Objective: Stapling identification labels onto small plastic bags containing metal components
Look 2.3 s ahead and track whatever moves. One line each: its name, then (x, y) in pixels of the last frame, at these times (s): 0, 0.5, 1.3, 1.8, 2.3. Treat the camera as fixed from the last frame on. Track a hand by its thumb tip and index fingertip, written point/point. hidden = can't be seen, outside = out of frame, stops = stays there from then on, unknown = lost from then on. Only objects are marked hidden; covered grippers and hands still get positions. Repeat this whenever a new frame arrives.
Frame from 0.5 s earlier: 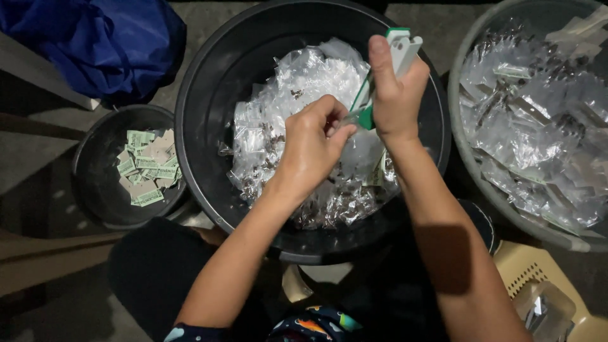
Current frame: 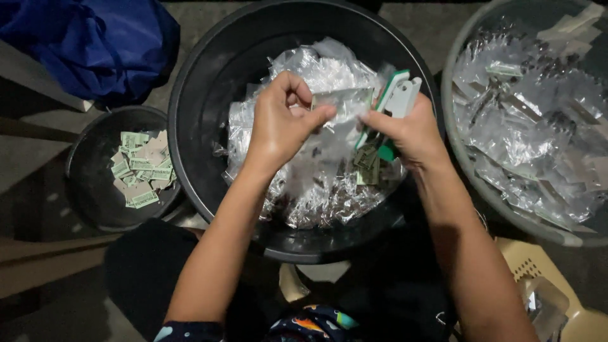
green and white stapler: (391, 107) (367, 114) (364, 142) (383, 133) outside
bunch of small clear plastic bags with a card label: (333, 128) (334, 130) (306, 99) (347, 166) (501, 83)
left hand: (331, 113)/(306, 98) (325, 128)/(327, 106) (332, 160)/(259, 67) (351, 164)/(353, 115) (310, 216)/(316, 199)
right hand: (352, 118)/(373, 101) (336, 124)/(355, 111) (349, 141)/(351, 131) (372, 155)/(377, 135) outside

